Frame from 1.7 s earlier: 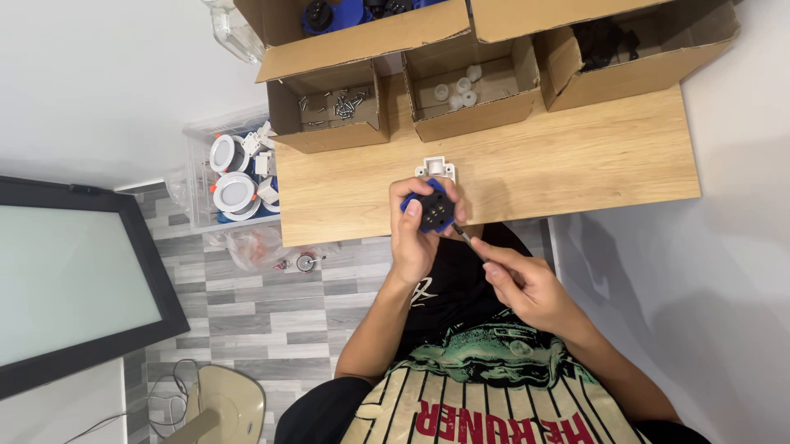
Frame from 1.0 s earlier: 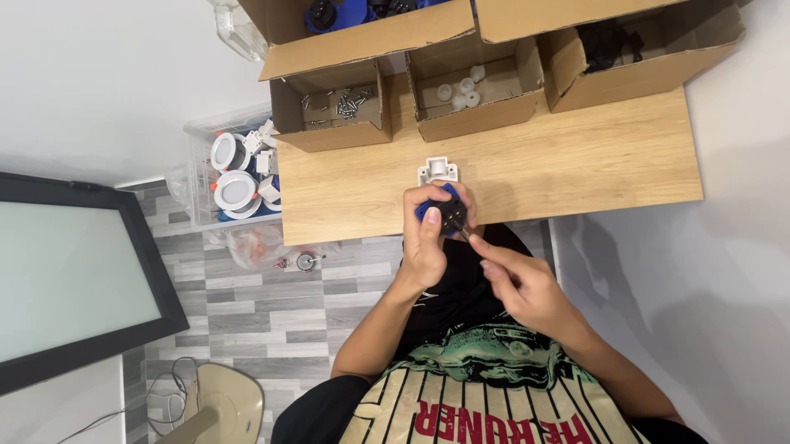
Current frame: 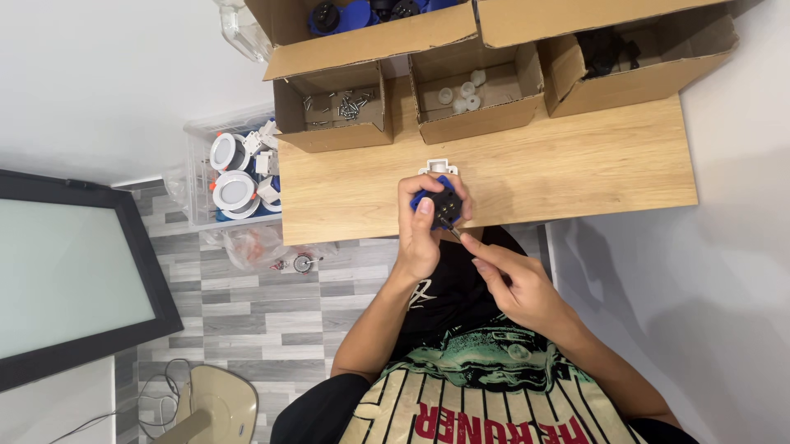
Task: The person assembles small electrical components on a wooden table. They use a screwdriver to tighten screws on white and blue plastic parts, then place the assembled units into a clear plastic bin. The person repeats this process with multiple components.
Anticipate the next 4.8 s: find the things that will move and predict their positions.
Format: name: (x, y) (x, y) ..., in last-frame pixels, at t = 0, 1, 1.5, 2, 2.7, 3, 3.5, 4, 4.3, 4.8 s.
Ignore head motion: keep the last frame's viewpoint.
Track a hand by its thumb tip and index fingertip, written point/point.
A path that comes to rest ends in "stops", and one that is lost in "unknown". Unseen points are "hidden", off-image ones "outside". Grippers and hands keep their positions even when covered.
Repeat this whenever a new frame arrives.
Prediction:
blue socket with flip lid and black back: (438, 205) (444, 196) (209, 52) outside outside outside outside outside outside outside
orange-handled screwdriver: (486, 260) (490, 279) (606, 125) outside outside outside outside outside outside outside
left hand: (424, 198)/(437, 189) (427, 191)/(443, 179) (170, 130)/outside outside outside outside outside/(489, 1) outside outside outside
right hand: (478, 258)/(459, 234) (487, 264)/(462, 235) (580, 155)/(555, 125) outside (427, 8)/outside outside outside (406, 37)/outside (400, 41)/outside outside

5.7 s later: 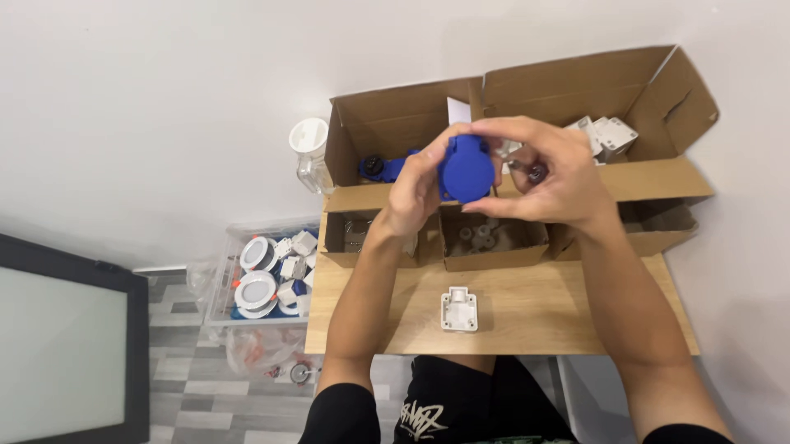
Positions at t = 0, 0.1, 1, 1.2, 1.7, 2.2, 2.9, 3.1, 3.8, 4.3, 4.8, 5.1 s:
blue socket with flip lid and black back: (465, 169) (466, 171) (460, 150) (450, 148) (417, 143) (417, 149) (421, 158) hidden hidden hidden hidden hidden
orange-handled screwdriver: (533, 170) (535, 173) (536, 165) (536, 173) (465, 272) (467, 294) (493, 239) (561, 205) (569, 189) (557, 187) (563, 195) (569, 181)
white plastic socket housing: (459, 310) (459, 310) (459, 310) (459, 310) (459, 310) (457, 321) (456, 253) (482, 209) (492, 180) (487, 166) (480, 178) (485, 163)
left hand: (437, 146)/(485, 131) (451, 167)/(488, 128) (463, 156)/(471, 122) (461, 169)/(457, 113) (440, 156)/(427, 127) (428, 156)/(417, 136) (435, 137)/(424, 123) (436, 189)/(449, 128) (479, 216)/(473, 159) (482, 207)/(468, 170) (481, 204)/(476, 132) (491, 207)/(477, 152)
right hand: (469, 202)/(478, 123) (468, 204)/(475, 123) (488, 156)/(485, 135) (480, 163)/(486, 128) (439, 296)/(446, 295) (455, 345)/(452, 310) (482, 274)/(427, 224) (489, 239)/(475, 169) (501, 234)/(521, 98) (497, 206)/(493, 120) (498, 220)/(498, 140) (503, 216)/(507, 99)

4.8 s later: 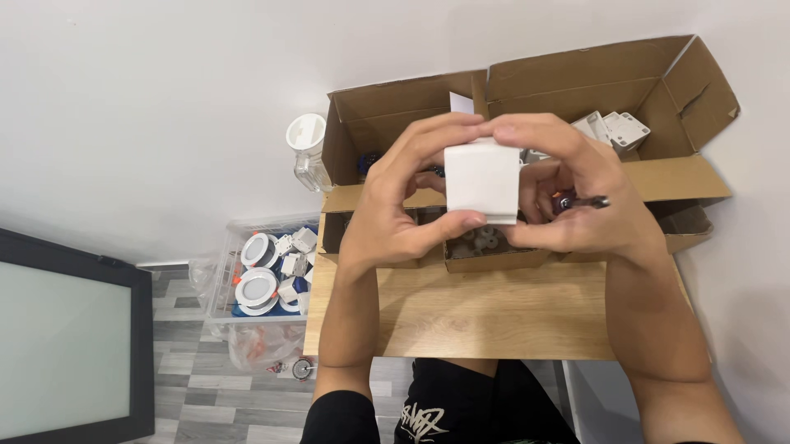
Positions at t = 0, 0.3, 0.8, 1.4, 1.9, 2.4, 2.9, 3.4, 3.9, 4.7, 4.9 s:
orange-handled screwdriver: (570, 201) (577, 187) (567, 202) (583, 218) (583, 218) (581, 221) (580, 220) (580, 220) (582, 216) (581, 175) (590, 150)
white plastic socket housing: (481, 183) (486, 166) (483, 178) (492, 192) (496, 190) (494, 193) (493, 193) (494, 193) (493, 189) (499, 142) (522, 133)
left hand: (482, 212)/(476, 134) (492, 215)/(477, 157) (489, 228)/(478, 130) (472, 241)/(477, 165) (479, 251)/(485, 155) (474, 260)/(485, 157) (478, 258)/(484, 156) (478, 260)/(484, 157) (478, 256)/(484, 153) (502, 176)/(503, 146) (514, 179)/(502, 135)
right hand: (501, 225)/(501, 142) (506, 223)/(512, 97) (487, 200)/(495, 144) (478, 232)/(506, 151) (481, 231)/(507, 144) (479, 238)/(504, 147) (484, 239)/(505, 146) (483, 238)/(505, 147) (480, 235)/(504, 142) (499, 214)/(519, 103) (519, 172)/(536, 95)

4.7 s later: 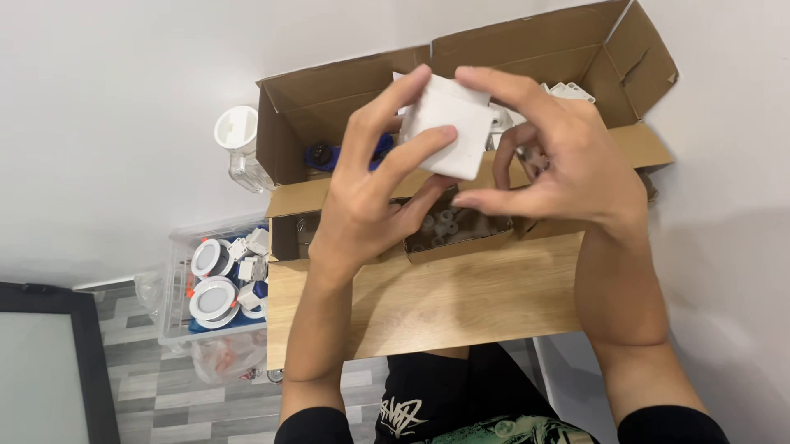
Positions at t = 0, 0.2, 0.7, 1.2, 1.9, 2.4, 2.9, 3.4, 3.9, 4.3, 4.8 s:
orange-handled screwdriver: (537, 158) (544, 129) (608, 34) (591, 54) (541, 322) (559, 345) (548, 331) (532, 312) (460, 309) stops
white plastic socket housing: (447, 126) (470, 113) (565, 79) (561, 94) hidden hidden hidden hidden hidden hidden hidden
assembled white and blue socket box: hidden hidden hidden hidden (285, 229) (285, 229) (266, 246) (209, 289) (299, 391) (389, 367) (409, 350)
left hand: (454, 163)/(450, 132) (467, 164)/(448, 118) (450, 152)/(434, 129) (431, 168)/(416, 150) (267, 109)/(253, 93) (293, 193)/(271, 183) (304, 237)/(269, 225) (265, 264)/(241, 251) (371, 353)/(350, 312) (427, 365)/(413, 321) (421, 347)/(427, 341)
right hand: (455, 204)/(464, 80) (472, 156)/(482, 69) (575, 62)/(581, 14) (571, 48)/(547, 78) (528, 312)/(514, 307) (541, 322)/(540, 321) (529, 310)/(529, 311) (533, 292)/(505, 297) (440, 352)/(437, 315) (431, 356)/(424, 311) (429, 356)/(430, 318)

